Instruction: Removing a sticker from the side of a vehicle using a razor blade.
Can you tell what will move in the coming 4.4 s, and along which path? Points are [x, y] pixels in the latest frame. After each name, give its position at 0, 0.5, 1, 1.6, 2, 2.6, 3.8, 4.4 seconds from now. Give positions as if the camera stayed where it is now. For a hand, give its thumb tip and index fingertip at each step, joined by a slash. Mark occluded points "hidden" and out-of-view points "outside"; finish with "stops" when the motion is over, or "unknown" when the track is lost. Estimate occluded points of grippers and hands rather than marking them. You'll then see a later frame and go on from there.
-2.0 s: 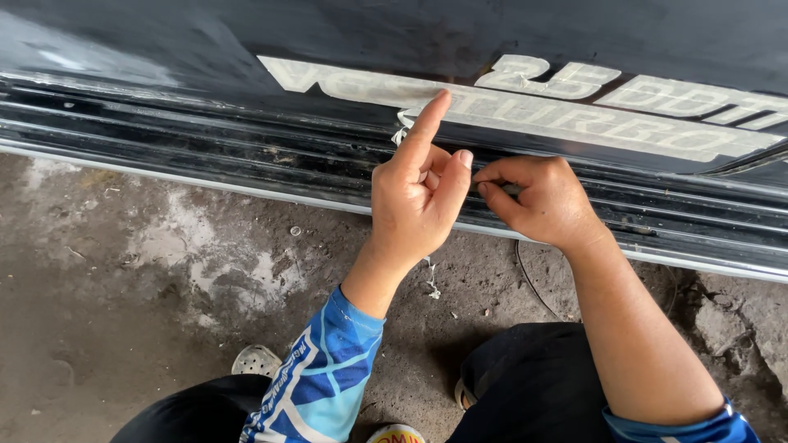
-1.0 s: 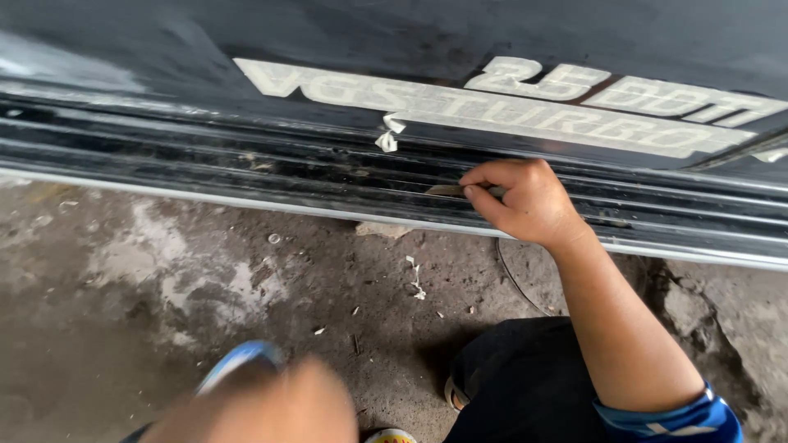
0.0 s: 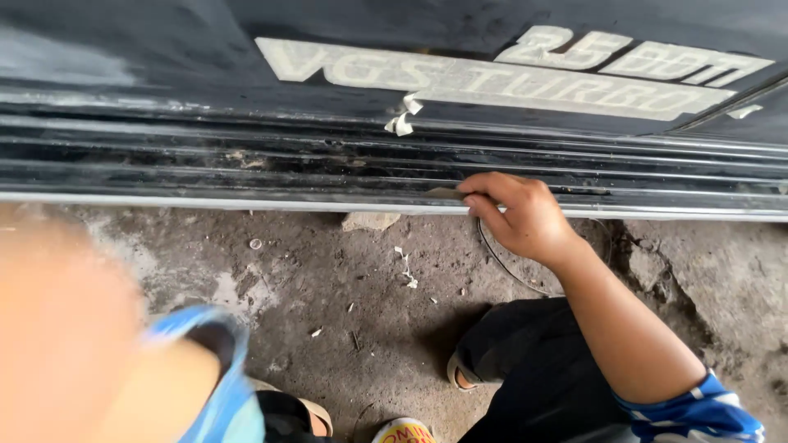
metal razor blade: [448, 193] [564, 201] [550, 217] [520, 243] [521, 254] [590, 181] [602, 133] [603, 139]
left hand: [293, 4]/[306, 21] [498, 150]/[486, 97] [515, 162]/[487, 94] [503, 178]/[494, 141] [529, 175]/[498, 118] [533, 165]/[537, 154] [547, 156]/[503, 93] [547, 152]/[500, 86]
right hand: [472, 200]/[469, 187] [576, 210]/[576, 198] [564, 224]/[564, 213] [533, 251]/[531, 239] [538, 262]/[534, 250] [600, 187]/[606, 180] [618, 144]/[627, 128] [621, 150]/[624, 145]

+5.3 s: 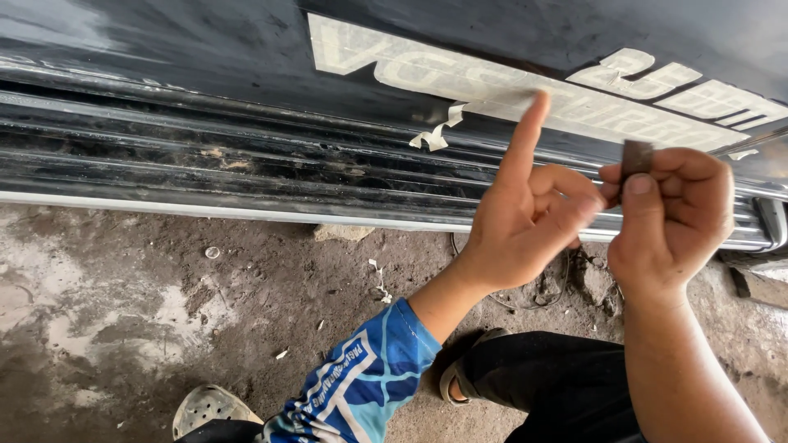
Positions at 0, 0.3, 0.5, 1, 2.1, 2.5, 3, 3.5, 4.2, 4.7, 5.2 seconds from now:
metal razor blade: [635, 161] [539, 166] [464, 172] [445, 170] [474, 174] [473, 174] [475, 174] [480, 164] [582, 142] [545, 144] [548, 130]
left hand: [584, 204]/[540, 123] [514, 161]/[517, 158] [445, 148]/[457, 145] [429, 142]/[438, 144] [455, 144]/[461, 149] [454, 144]/[457, 151] [456, 143]/[462, 150] [477, 136]/[478, 134] [569, 173]/[569, 127] [562, 165]/[563, 128] [556, 151]/[563, 121]
right hand: [644, 175]/[652, 159] [572, 162]/[573, 148] [576, 108]/[572, 111] [553, 97]/[559, 120] [551, 95]/[571, 108] [566, 92]/[583, 111] [565, 89]/[580, 111] [563, 101]/[583, 117] [571, 160]/[600, 147] [520, 183]/[538, 158] [514, 174]/[539, 140]

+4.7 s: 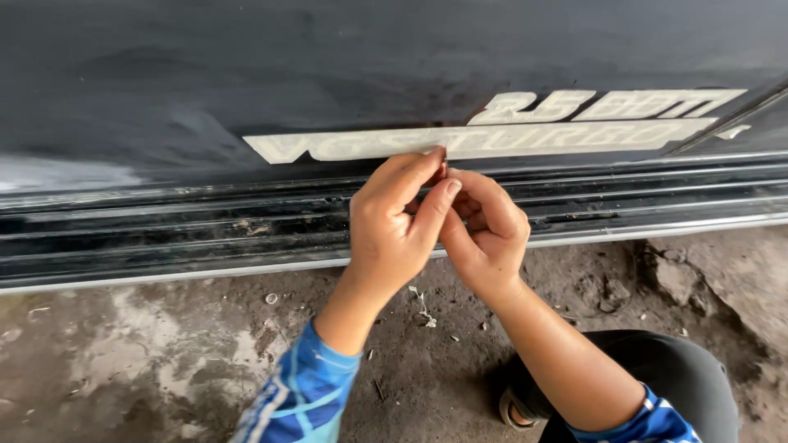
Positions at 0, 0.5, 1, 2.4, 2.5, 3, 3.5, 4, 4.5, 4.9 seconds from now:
metal razor blade: [443, 164] [434, 153] [432, 145] [435, 148] [435, 148] [434, 149] [431, 149] [448, 148] [461, 145] [467, 148]
left hand: [452, 182]/[442, 150] [439, 172]/[434, 146] [434, 165]/[432, 135] [436, 164]/[436, 139] [436, 164]/[436, 140] [435, 166]/[434, 143] [433, 167]/[431, 144] [450, 165]/[447, 147] [461, 161]/[468, 141] [465, 160]/[474, 142]
right hand: [442, 200]/[451, 175] [425, 196]/[438, 162] [422, 190]/[431, 160] [421, 188]/[427, 163] [421, 188]/[428, 163] [422, 188]/[426, 164] [425, 186]/[430, 162] [464, 176]/[465, 152] [487, 162]/[485, 146] [498, 164]/[491, 148]

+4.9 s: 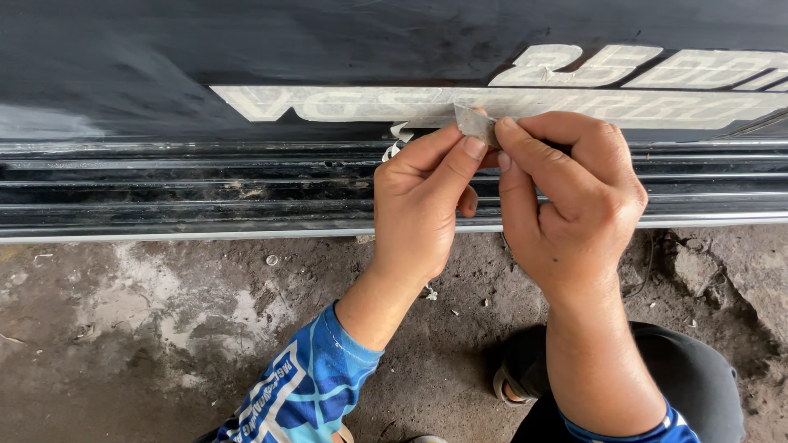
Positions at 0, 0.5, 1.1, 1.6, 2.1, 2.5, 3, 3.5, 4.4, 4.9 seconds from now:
metal razor blade: [477, 126] [483, 124] [469, 124] [457, 123] [455, 125] [451, 127] [448, 130] [446, 133] [452, 135] [470, 132]
left hand: [475, 140]/[488, 118] [483, 143]/[494, 123] [475, 145]/[473, 121] [456, 146]/[452, 118] [452, 148]/[447, 121] [451, 149]/[444, 125] [446, 152]/[442, 126] [445, 153]/[441, 131] [454, 150]/[460, 138] [470, 145]/[487, 147]
right hand: [512, 149]/[504, 129] [512, 150]/[509, 129] [478, 162]/[484, 141] [448, 164]/[449, 147] [441, 166]/[443, 148] [438, 167]/[440, 150] [435, 170]/[438, 152] [435, 170]/[435, 155] [468, 159]/[472, 136] [497, 150]/[493, 134]

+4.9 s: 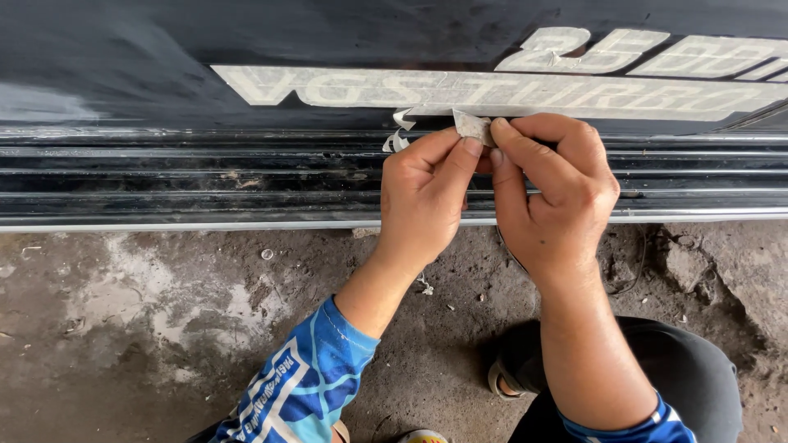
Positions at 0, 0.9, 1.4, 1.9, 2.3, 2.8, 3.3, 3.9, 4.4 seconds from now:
metal razor blade: [475, 128] [489, 132] [480, 138] [512, 128] [576, 57] [564, 90] [564, 92] [562, 96] [556, 101]
curled strip of white tape: [399, 130] [399, 130] [399, 130] [398, 109] [410, 113] [418, 118] [428, 123] [431, 125] [455, 144]
left hand: [476, 141]/[492, 144] [494, 148]/[497, 134] [449, 151]/[429, 138] [406, 111]/[398, 116] [418, 128]/[412, 137] [426, 137]/[417, 148] [427, 149]/[419, 158] [420, 154]/[415, 159] [456, 183]/[447, 183]
right hand: [502, 146]/[499, 129] [506, 156]/[509, 137] [487, 164]/[487, 143] [525, 145]/[524, 129] [592, 72]/[588, 59] [582, 99]/[581, 88] [586, 98]/[582, 89] [586, 97]/[581, 93] [582, 102]/[577, 98]

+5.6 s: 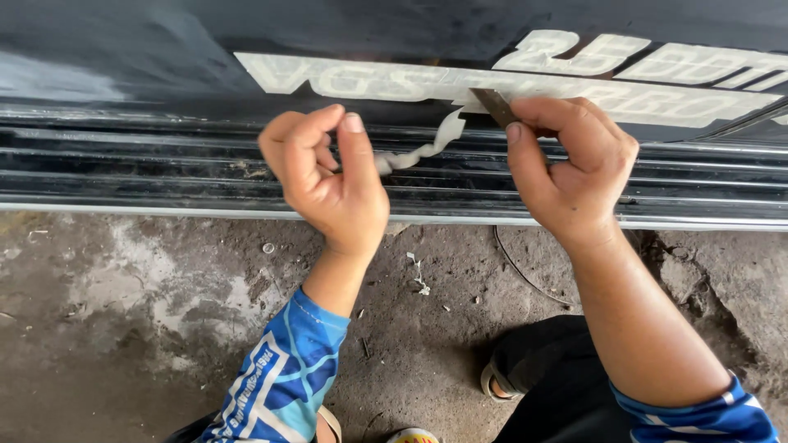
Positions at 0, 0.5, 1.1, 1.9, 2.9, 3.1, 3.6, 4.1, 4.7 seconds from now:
metal razor blade: [496, 107] [494, 111] [493, 113] [492, 113] [492, 115] [497, 118] [490, 123] [470, 132] [466, 140]
curled strip of white tape: [427, 148] [427, 148] [427, 148] [427, 148] [427, 148] [427, 148] [427, 148] [453, 135] [448, 135]
left hand: [351, 117]/[342, 112] [463, 157]/[466, 93] [462, 163]/[467, 97] [469, 174]/[461, 100] [476, 183]/[463, 103] [470, 181]/[459, 106] [478, 190]/[458, 104] [464, 196]/[441, 122] [462, 202]/[435, 126]
right hand: [523, 120]/[522, 113] [518, 122]/[521, 115] [519, 126]/[521, 115] [521, 126]/[521, 116] [519, 130]/[521, 122] [526, 129]/[526, 118] [517, 137]/[514, 123] [504, 148]/[495, 138] [496, 157]/[487, 143]

